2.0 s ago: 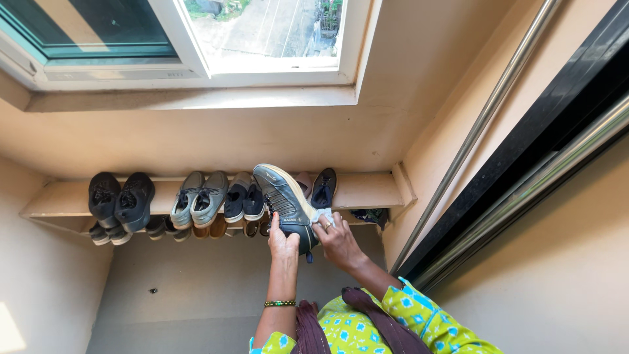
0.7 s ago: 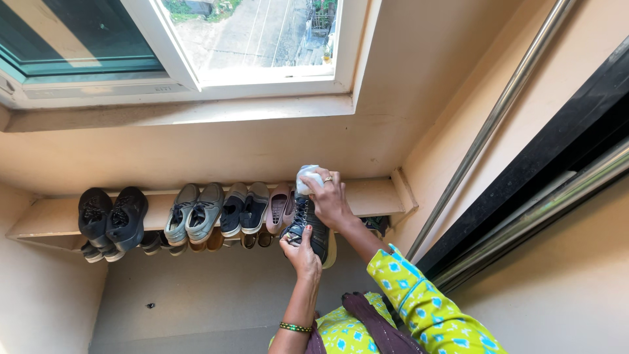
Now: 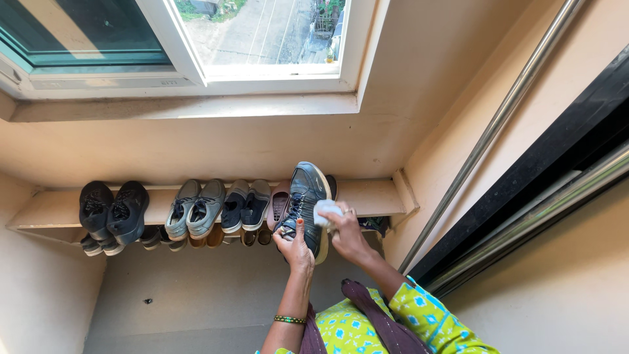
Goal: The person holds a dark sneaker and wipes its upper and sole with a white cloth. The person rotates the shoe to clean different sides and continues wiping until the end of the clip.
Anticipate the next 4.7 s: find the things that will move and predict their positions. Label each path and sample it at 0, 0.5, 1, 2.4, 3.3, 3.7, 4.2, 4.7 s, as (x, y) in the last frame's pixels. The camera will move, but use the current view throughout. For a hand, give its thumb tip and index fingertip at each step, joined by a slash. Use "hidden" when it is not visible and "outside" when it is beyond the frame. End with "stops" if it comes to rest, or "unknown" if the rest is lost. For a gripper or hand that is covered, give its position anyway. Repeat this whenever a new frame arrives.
dark gray sneaker with cream sole: (307, 205) (307, 211) (302, 226) (297, 231) (296, 231) (300, 229) (285, 223) (271, 225)
white cloth: (326, 211) (322, 222) (309, 194) (332, 197) (313, 229) (309, 198) (313, 258) (293, 240)
left hand: (299, 221)/(285, 224) (300, 225)/(284, 229) (312, 236)/(291, 241) (300, 243)/(277, 250) (292, 243)/(274, 247) (291, 240)/(279, 242) (272, 241)/(271, 241) (263, 243)/(267, 239)
right hand: (336, 227)/(318, 211) (326, 239)/(314, 225) (316, 217)/(300, 196) (341, 215)/(325, 198) (319, 247)/(306, 231) (315, 217)/(302, 200) (324, 275)/(304, 259) (300, 261)/(285, 245)

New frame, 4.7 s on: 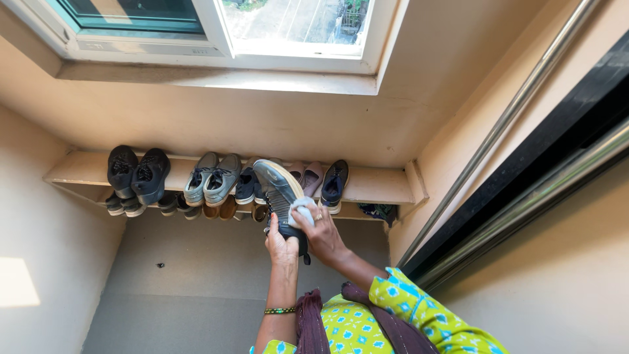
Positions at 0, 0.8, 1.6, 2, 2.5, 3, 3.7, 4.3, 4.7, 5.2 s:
dark gray sneaker with cream sole: (281, 199) (273, 198) (279, 205) (283, 200) (286, 205) (307, 200) (302, 200) (304, 203) (303, 207) (300, 209)
white cloth: (302, 209) (298, 205) (309, 236) (294, 185) (323, 223) (312, 164) (323, 177) (316, 210) (319, 223) (306, 209)
left hand: (272, 214)/(277, 212) (266, 214)/(275, 206) (264, 216)/(272, 208) (277, 212)/(281, 209) (275, 215)/(278, 211) (304, 209)/(290, 209) (308, 212)/(286, 216) (308, 221)/(286, 220) (304, 231)/(282, 226) (304, 227)/(286, 226)
right hand: (307, 230)/(294, 212) (305, 223)/(290, 207) (322, 251)/(302, 237) (303, 204)/(287, 188) (333, 242)/(316, 232) (316, 186)/(304, 165) (333, 197)/(317, 179) (319, 233)/(306, 211) (327, 236)/(307, 222) (310, 233)/(297, 210)

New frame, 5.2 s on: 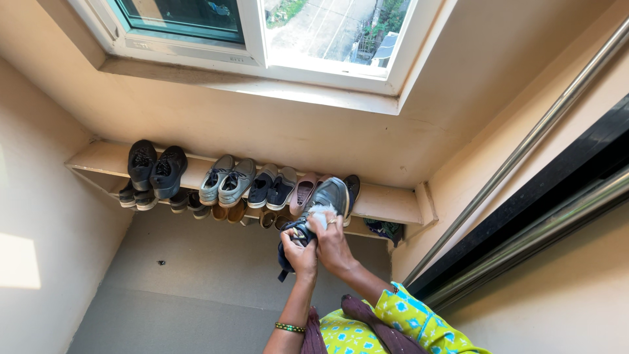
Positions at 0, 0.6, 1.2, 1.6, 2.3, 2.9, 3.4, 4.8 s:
dark gray sneaker with cream sole: (313, 216) (318, 213) (318, 198) (323, 192) (306, 190) (322, 194) (321, 195) (341, 191)
white cloth: (320, 216) (341, 183) (336, 225) (348, 177) (345, 223) (334, 161) (343, 217) (373, 158)
left hand: (315, 235)/(297, 232) (317, 233)/(297, 225) (313, 220)/(300, 212) (315, 207)/(305, 199) (297, 200)/(299, 194) (317, 208)/(311, 203) (317, 213)/(312, 209) (342, 207)/(321, 201)
right hand: (322, 240)/(311, 217) (333, 199)/(333, 181) (330, 241)/(328, 223) (350, 193)/(345, 177) (352, 239)/(338, 224) (341, 163)/(340, 148) (350, 230)/(342, 212) (371, 166)/(368, 150)

